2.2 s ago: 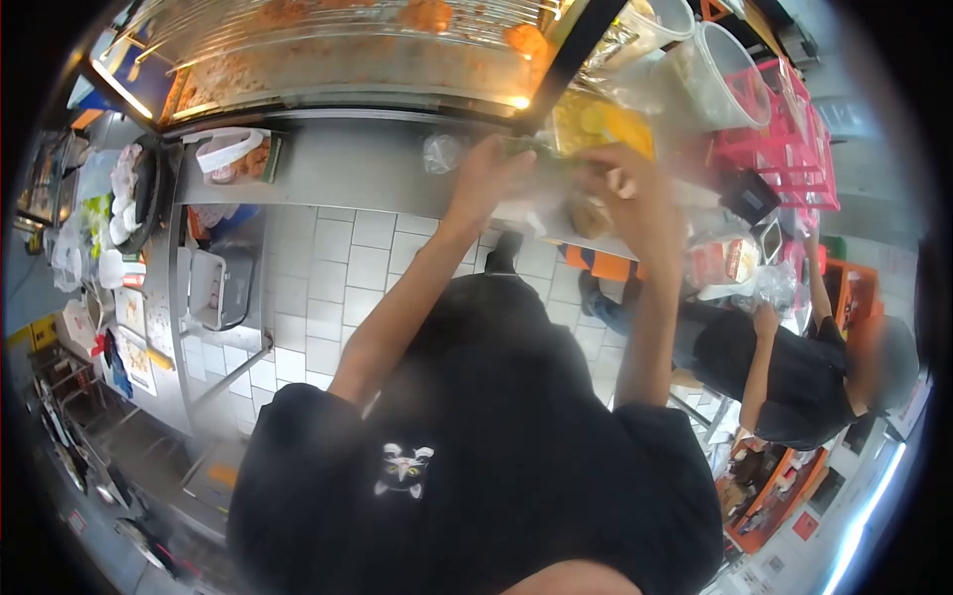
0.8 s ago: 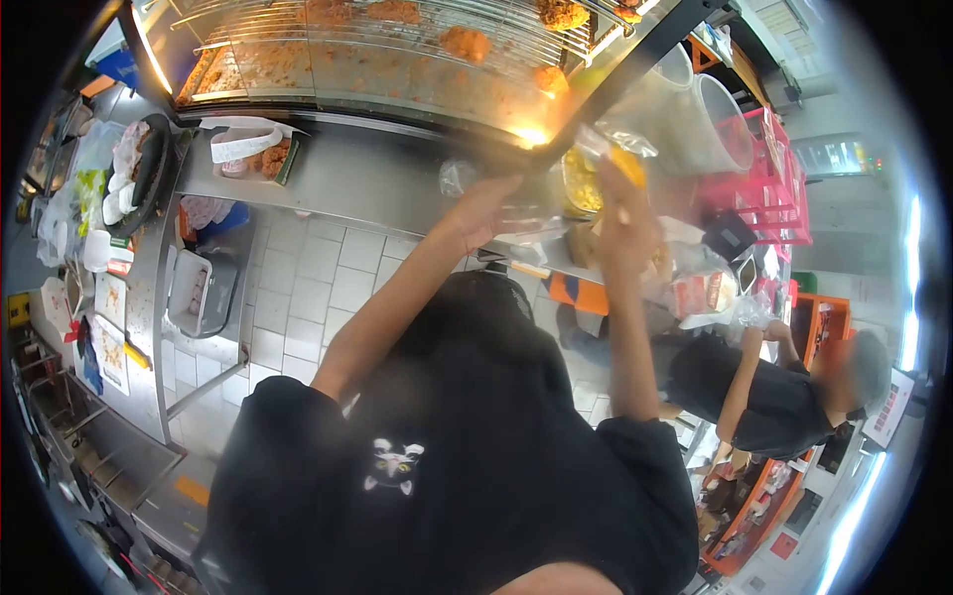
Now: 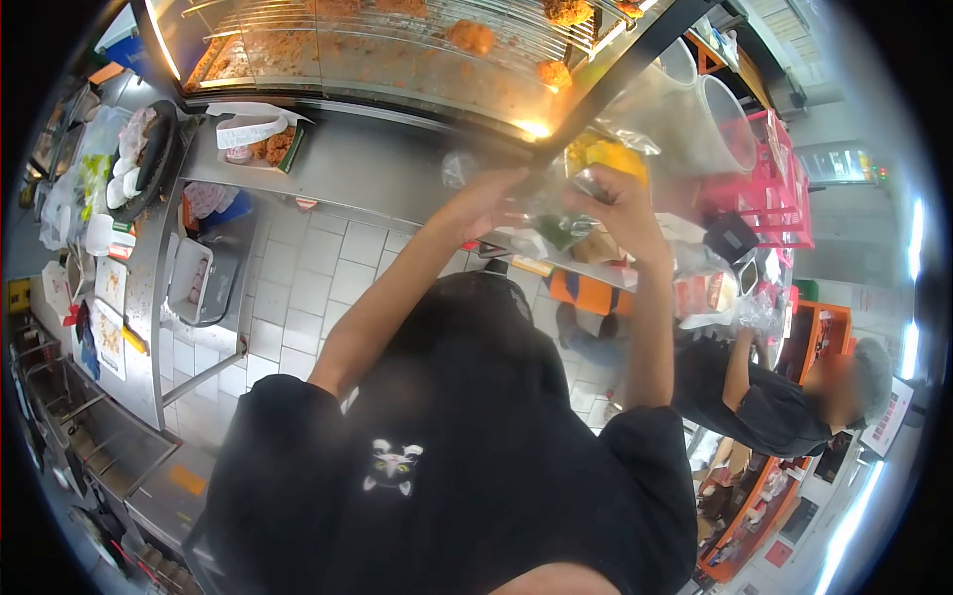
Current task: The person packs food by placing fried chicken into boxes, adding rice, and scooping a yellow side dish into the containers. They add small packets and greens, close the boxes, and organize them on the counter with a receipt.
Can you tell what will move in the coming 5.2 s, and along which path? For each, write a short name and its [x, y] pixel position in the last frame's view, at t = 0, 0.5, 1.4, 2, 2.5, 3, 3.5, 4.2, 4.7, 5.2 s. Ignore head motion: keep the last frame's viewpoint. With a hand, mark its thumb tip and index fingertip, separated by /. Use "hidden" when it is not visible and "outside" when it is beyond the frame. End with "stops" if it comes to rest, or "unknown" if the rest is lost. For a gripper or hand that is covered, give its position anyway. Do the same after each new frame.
clear bag of greens: [548, 217] [536, 236] [505, 243] [507, 245] [515, 193] [509, 200] stops
long white receipt: [252, 129] [252, 129] [252, 129] [252, 129] [252, 129] [250, 126] [317, 207] [393, 174] [400, 166] [402, 163]
left hand: [523, 170]/[537, 178] [542, 187]/[544, 199] [508, 251]/[517, 219] [492, 249]/[495, 234] [502, 194]/[495, 184] [263, 147]/[259, 141] [314, 194]/[324, 187] [361, 202]/[382, 177] [357, 201]/[369, 186] [354, 203]/[366, 187]
right hand: [568, 203]/[571, 192] [531, 221]/[538, 199] [509, 231]/[518, 214] [514, 248]/[520, 235] [528, 199]/[542, 192] [524, 187]/[530, 183] [331, 206]/[343, 200] [374, 220]/[380, 220] [387, 199]/[398, 182] [376, 195]/[386, 189]

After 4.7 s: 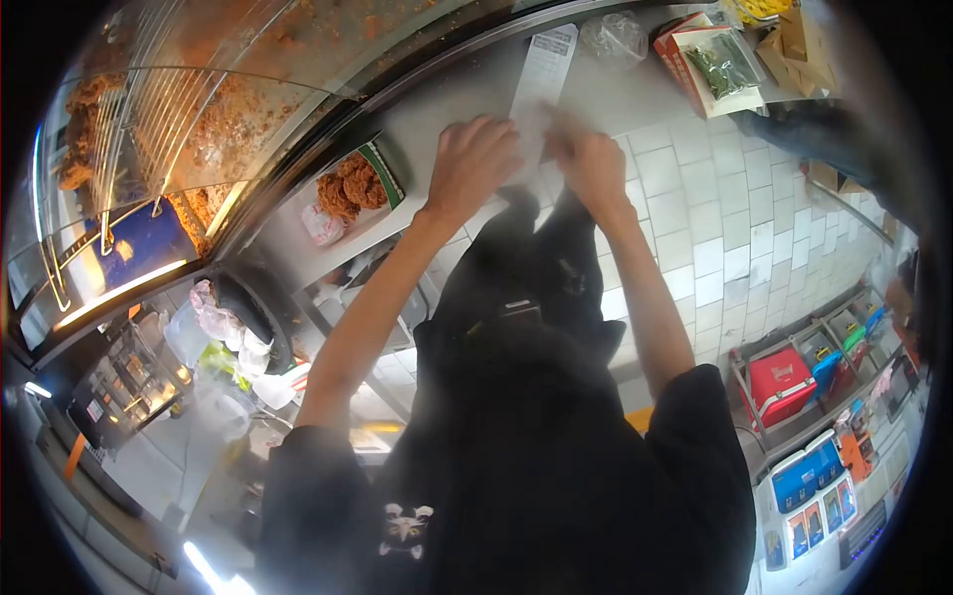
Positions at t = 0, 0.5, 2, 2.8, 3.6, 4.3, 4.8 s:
left hand: [517, 164]/[516, 138] [513, 167]/[512, 140] [540, 105]/[534, 94] outside outside outside outside
right hand: [552, 137]/[547, 106] [537, 143]/[539, 124] outside outside outside outside [749, 0]/[749, 7]

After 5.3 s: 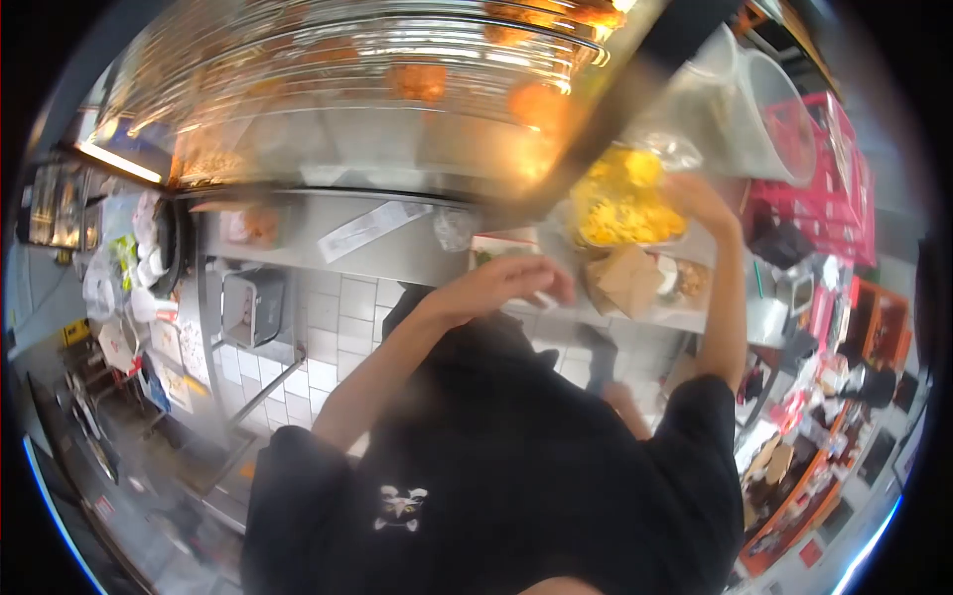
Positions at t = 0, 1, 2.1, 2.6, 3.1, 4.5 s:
pale green scoop: [643, 170] [248, 213] [304, 217] [403, 240] [651, 193] hidden
green box of fried chicken: [250, 226] [277, 221] [314, 232] [319, 228] [304, 234] [304, 234]
left hand: [546, 260]/[566, 268] [235, 220]/[244, 219] [268, 220]/[279, 215] [274, 219]/[275, 212] [348, 416]/[337, 399] [607, 336]/[560, 258]
right hand: [668, 187]/[662, 193] [247, 222]/[249, 227] [313, 220]/[311, 230] [429, 263]/[418, 279] [665, 215]/[665, 215] [694, 218]/[687, 203]

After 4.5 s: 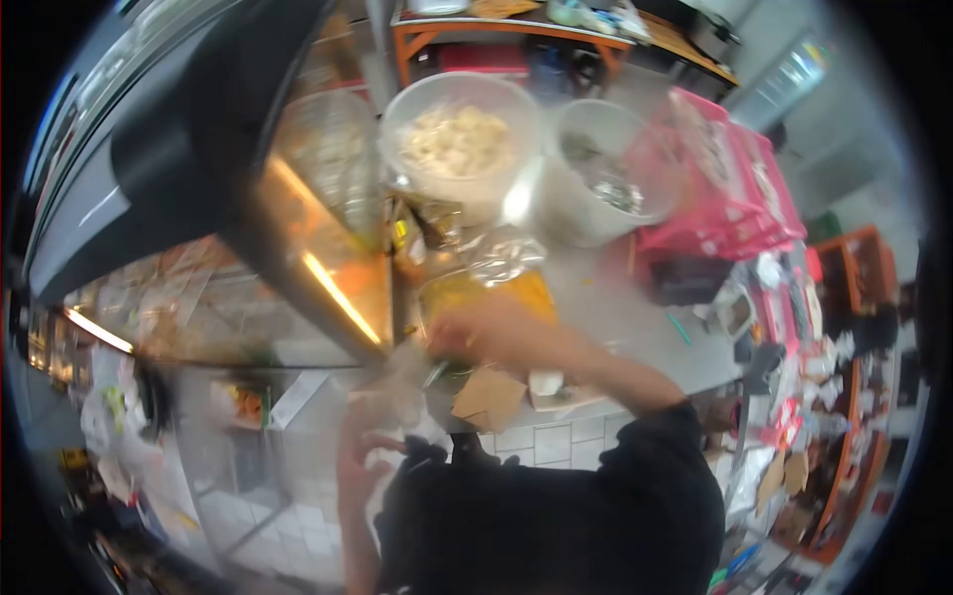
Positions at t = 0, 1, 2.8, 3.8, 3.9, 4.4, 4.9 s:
small green packet: [442, 357] [219, 390] [220, 394] [220, 394] [220, 394] [220, 394] hidden
small dark sauce packet: hidden hidden [719, 220] [285, 492] [272, 480] [214, 411] [236, 411]
left hand: [394, 466]/[370, 408] [229, 401]/[208, 407] [448, 510]/[446, 508] [267, 495]/[265, 490] [251, 484]/[251, 480] [204, 443]/[203, 433] [412, 494]/[414, 486]
right hand: [450, 345]/[436, 337] [706, 355]/[699, 354] [720, 220]/[725, 215] [269, 489]/[274, 487] [257, 477]/[262, 477] [235, 504]/[227, 489] [507, 481]/[513, 482]

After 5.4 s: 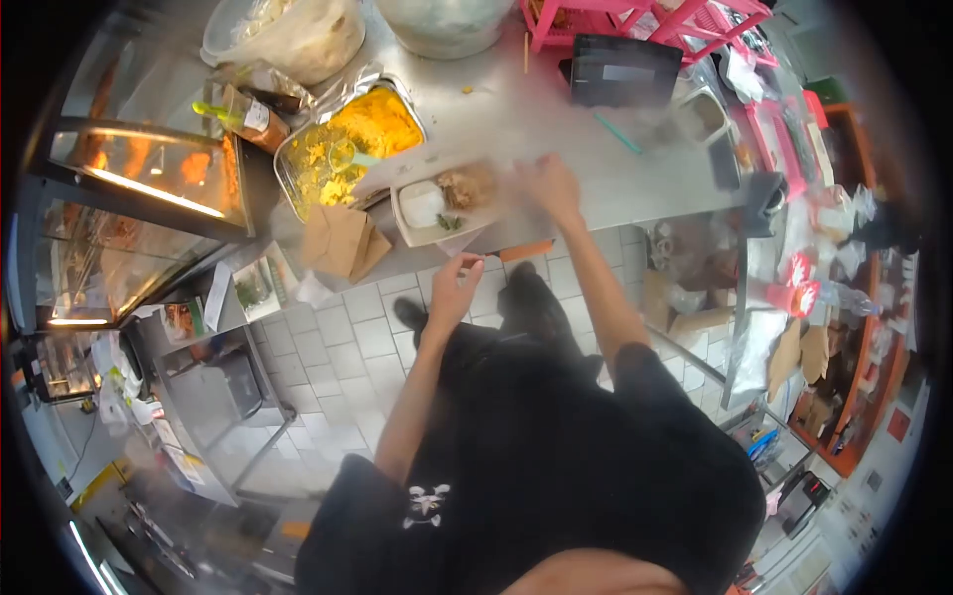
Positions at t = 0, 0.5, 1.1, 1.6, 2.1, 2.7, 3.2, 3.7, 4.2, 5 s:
curled white receipt: [474, 238] [530, 166] [518, 159] stops
bag of orange sauce: hidden hidden hidden hidden hidden hidden [822, 309] [833, 277] [807, 310] [787, 339]
left hand: [480, 265]/[478, 262] [517, 224]/[514, 207] [641, 227]/[632, 224] [696, 222]/[687, 220] [704, 234]/[697, 231] [706, 216]/[696, 212] [735, 233]/[730, 231] [805, 280]/[812, 269] [791, 289]/[786, 285] [769, 310]/[766, 309]
right hand: [523, 167]/[540, 159] [574, 124]/[584, 115] [811, 259]/[809, 259] [800, 310]/[799, 311] [791, 300]/[789, 298] [797, 302]/[793, 305] [813, 316]/[809, 317] [811, 267]/[807, 270] [794, 305]/[790, 294] [778, 337]/[769, 331]

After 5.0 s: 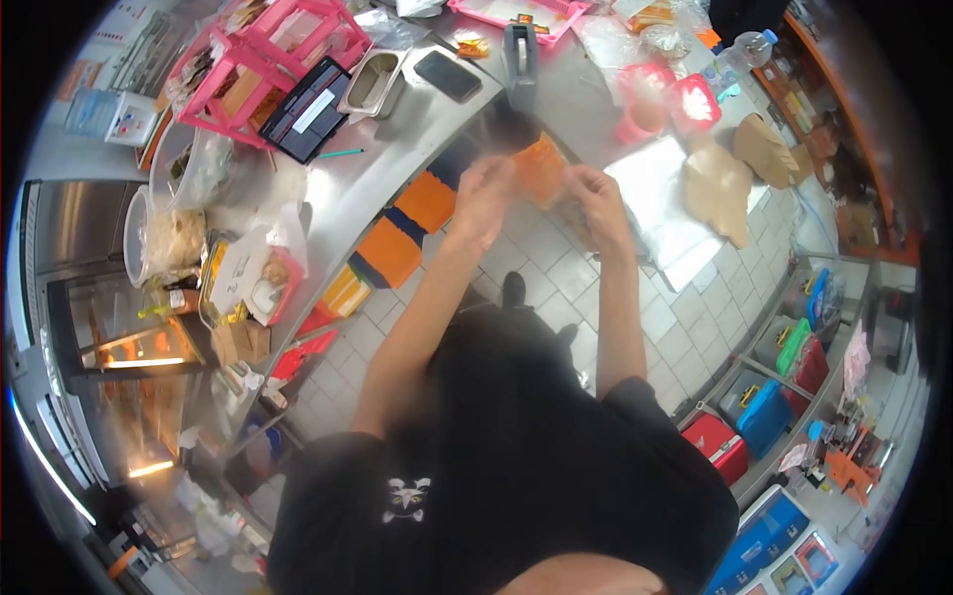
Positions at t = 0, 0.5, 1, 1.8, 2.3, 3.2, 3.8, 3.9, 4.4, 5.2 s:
curled white receipt: [293, 226] [293, 226] [293, 226] [292, 228] [292, 206] [280, 203] stops
bag of orange sauce: [541, 170] [501, 200] [371, 250] [227, 262] [227, 262] hidden hidden hidden hidden hidden
red takeout box with rice and chicken: [270, 284] [270, 284] [270, 284] [271, 285] [284, 278] [286, 265] [292, 263] [298, 264] [289, 261] [303, 244]
left hand: [504, 163]/[511, 163] [436, 224]/[431, 217] [345, 372]/[352, 372] [249, 308]/[242, 309] [262, 311]/[254, 303] [253, 294]/[264, 297] [258, 294]/[268, 294] [262, 294]/[271, 294] [285, 296]/[261, 264] [306, 263]/[271, 239]
right hand: [566, 174]/[557, 177] [529, 194]/[534, 195] [400, 240]/[405, 232] [301, 218]/[306, 215] [292, 184]/[294, 178] [263, 239]/[282, 222] [279, 238]/[293, 230] [287, 242]/[297, 229] [299, 256]/[265, 261] [412, 136]/[419, 147]

